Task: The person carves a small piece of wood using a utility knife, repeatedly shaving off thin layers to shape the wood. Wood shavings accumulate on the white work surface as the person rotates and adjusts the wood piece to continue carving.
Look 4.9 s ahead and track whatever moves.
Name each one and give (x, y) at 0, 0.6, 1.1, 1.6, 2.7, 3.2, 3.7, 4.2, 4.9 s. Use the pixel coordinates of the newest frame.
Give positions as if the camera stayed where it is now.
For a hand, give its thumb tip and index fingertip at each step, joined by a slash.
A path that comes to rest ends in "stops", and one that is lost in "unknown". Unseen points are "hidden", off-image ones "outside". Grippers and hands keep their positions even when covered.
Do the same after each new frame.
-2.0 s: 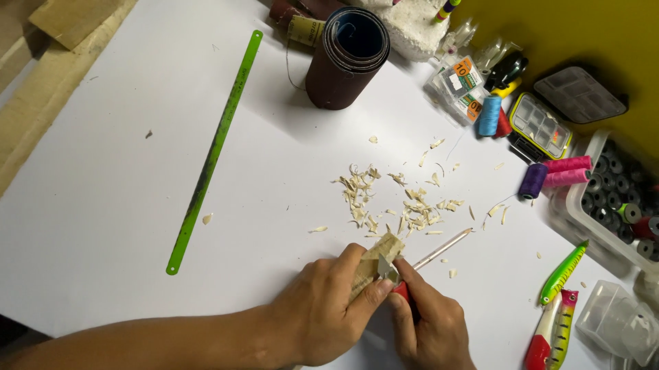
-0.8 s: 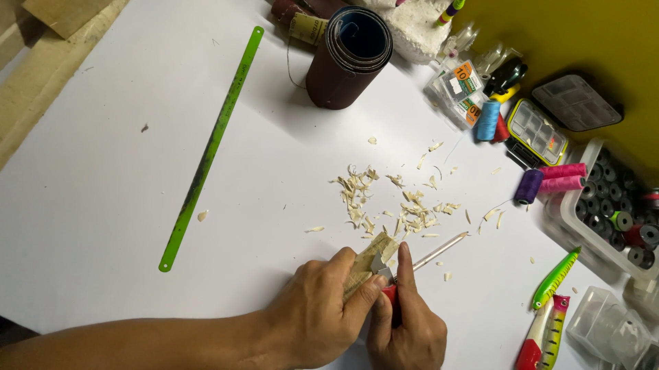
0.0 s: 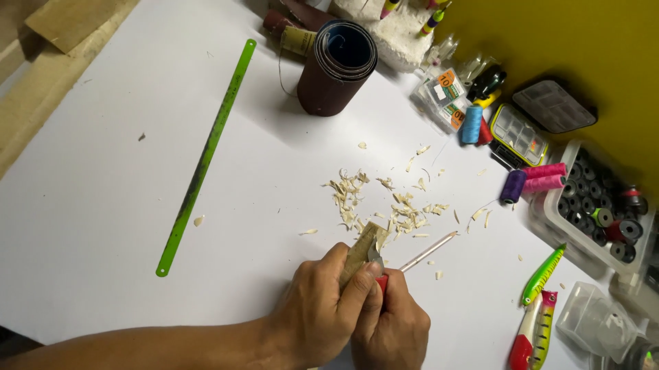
pale wooden stick with tapered end: (357, 257) (359, 268) (371, 292) (375, 298) (365, 317) (360, 309) (352, 306) (349, 310) (346, 311)
red utility knife: (381, 280) (390, 287) (399, 316) (388, 315) (384, 340) (377, 328) (383, 308) (395, 303) (384, 309)
left hand: (372, 267)/(342, 290) (377, 274)/(341, 295) (392, 309)/(382, 305) (395, 312)/(392, 311) (392, 335)/(386, 323) (376, 328)/(381, 307) (368, 327)/(376, 305) (360, 337)/(361, 329) (360, 331)/(369, 316)
right hand: (375, 279)/(370, 290) (384, 291)/(382, 293) (391, 319)/(389, 295) (380, 321)/(380, 307) (371, 343)/(377, 344) (366, 333)/(382, 336) (372, 315)/(395, 314) (384, 312)/(407, 310) (372, 317)/(396, 318)

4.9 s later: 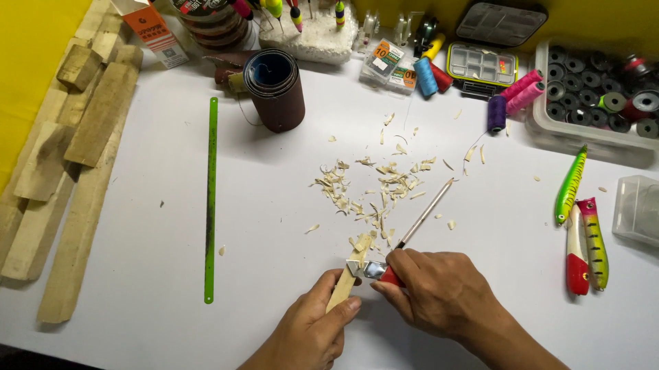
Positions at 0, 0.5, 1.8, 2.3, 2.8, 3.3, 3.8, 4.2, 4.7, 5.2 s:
pale wooden stick with tapered end: (344, 285) (344, 284) (340, 285) (343, 286) (346, 298) (336, 273) (338, 274) (338, 276) (337, 276) (341, 283)
red utility knife: (388, 274) (390, 271) (385, 270) (394, 272) (411, 293) (393, 284) (388, 281) (389, 270) (381, 266) (390, 272)
left hand: (357, 296)/(370, 284) (356, 297)/(369, 288) (353, 298)/(366, 289) (353, 303)/(368, 292) (349, 315)/(372, 299) (345, 290)/(357, 270) (347, 288)/(354, 260) (344, 291)/(359, 275) (342, 289)/(356, 278) (348, 301)/(360, 289)
right hand: (378, 284)/(404, 279) (380, 279)/(406, 270) (382, 278)/(361, 244) (398, 266)/(366, 249) (407, 270)/(371, 268) (385, 293)/(376, 235) (371, 289)/(383, 234) (373, 276)/(379, 228) (370, 273)/(365, 233) (373, 281)/(365, 239)

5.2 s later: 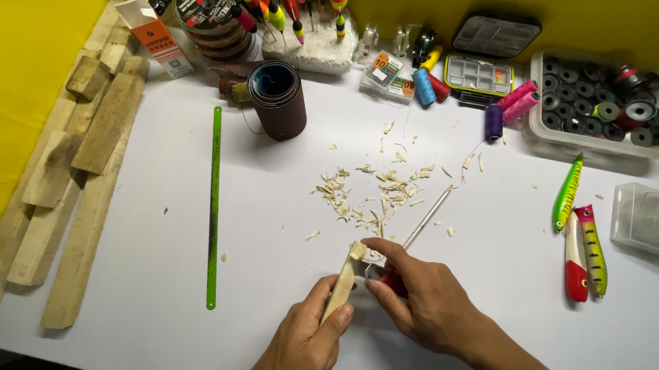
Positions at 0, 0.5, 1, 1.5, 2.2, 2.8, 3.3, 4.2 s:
pale wooden stick with tapered end: (341, 288) (342, 282) (341, 281) (341, 279) (340, 277) (339, 281) (350, 269) (357, 274)
red utility knife: (389, 277) (392, 283) (389, 290) (383, 285) (379, 279) (388, 285) (428, 268) (407, 265)
left hand: (348, 305)/(360, 294) (351, 297)/(362, 280) (353, 299)/(358, 284) (351, 293)/(359, 280) (349, 291)/(359, 278) (349, 298)/(358, 283) (359, 288)/(357, 275) (366, 289)/(369, 283)
right hand: (373, 286)/(365, 244) (375, 286)/(373, 228) (372, 298)/(375, 233) (368, 289)/(370, 232) (363, 279)/(366, 229) (373, 286)/(364, 217) (394, 269)/(406, 254) (397, 264)/(399, 262)

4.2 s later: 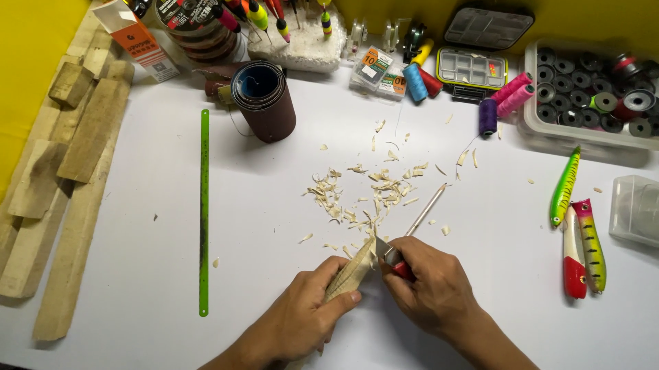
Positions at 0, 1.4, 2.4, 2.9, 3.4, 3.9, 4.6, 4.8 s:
pale wooden stick with tapered end: (348, 277) (348, 276) (350, 276) (357, 279) (345, 272) (338, 277) (335, 281) (331, 276)
red utility knife: (399, 266) (390, 278) (404, 273) (400, 270) (433, 247) (423, 258) (376, 277) (369, 272)
left hand: (357, 293)/(360, 286) (356, 294)/(361, 280) (359, 296)/(360, 280) (362, 297)/(359, 280) (356, 290)/(357, 280) (347, 283)/(357, 279) (350, 283)/(366, 266) (348, 283)/(358, 248)
right hand: (389, 265)/(391, 264) (378, 276)/(378, 261) (380, 266)/(386, 256) (389, 268)/(388, 253) (400, 249)/(422, 202) (406, 264)/(406, 216) (370, 288)/(365, 255) (367, 284)/(357, 249)

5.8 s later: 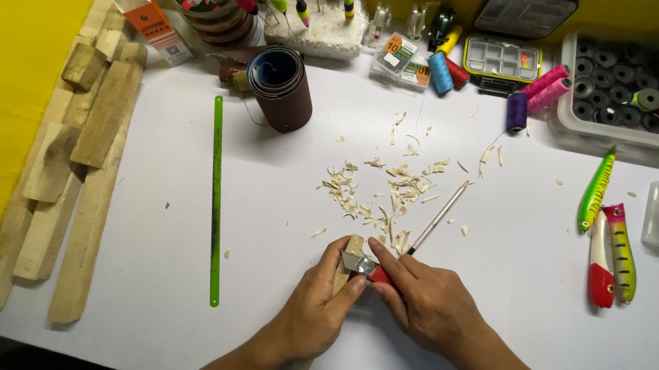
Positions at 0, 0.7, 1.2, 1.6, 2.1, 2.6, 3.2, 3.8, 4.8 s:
left hand: (361, 276)/(362, 238) (361, 271)/(365, 271) (365, 268)/(348, 293) (370, 270)/(368, 272) (362, 268)/(355, 281) (370, 268)/(339, 295) (368, 282)/(373, 236) (360, 271)/(359, 275) (366, 263)/(337, 293)

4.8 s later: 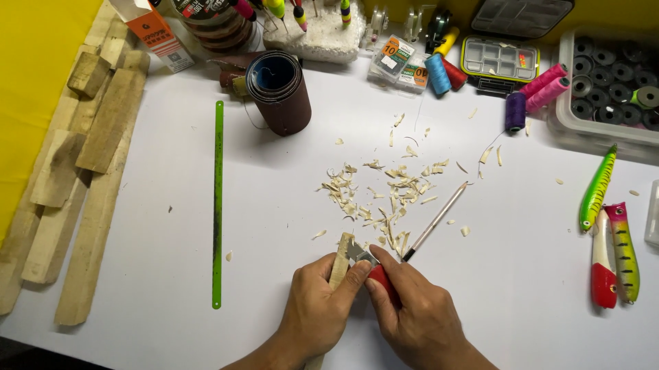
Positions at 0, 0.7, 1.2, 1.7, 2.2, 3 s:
pale wooden stick with tapered end: (339, 272) (342, 274) (340, 270) (340, 268) (342, 267) (352, 258)
red utility knife: (379, 273) (381, 281) (378, 275) (377, 273) (385, 269) (396, 260)
left hand: (365, 263)/(337, 294) (360, 273)/(353, 230) (359, 269)/(349, 277) (362, 266)/(342, 283) (365, 266)/(352, 281) (377, 256)/(378, 223)
right hand: (372, 282)/(376, 249) (379, 292)/(372, 253) (374, 286)/(376, 247) (374, 283)/(379, 246) (382, 281)/(383, 242) (393, 271)/(392, 233)

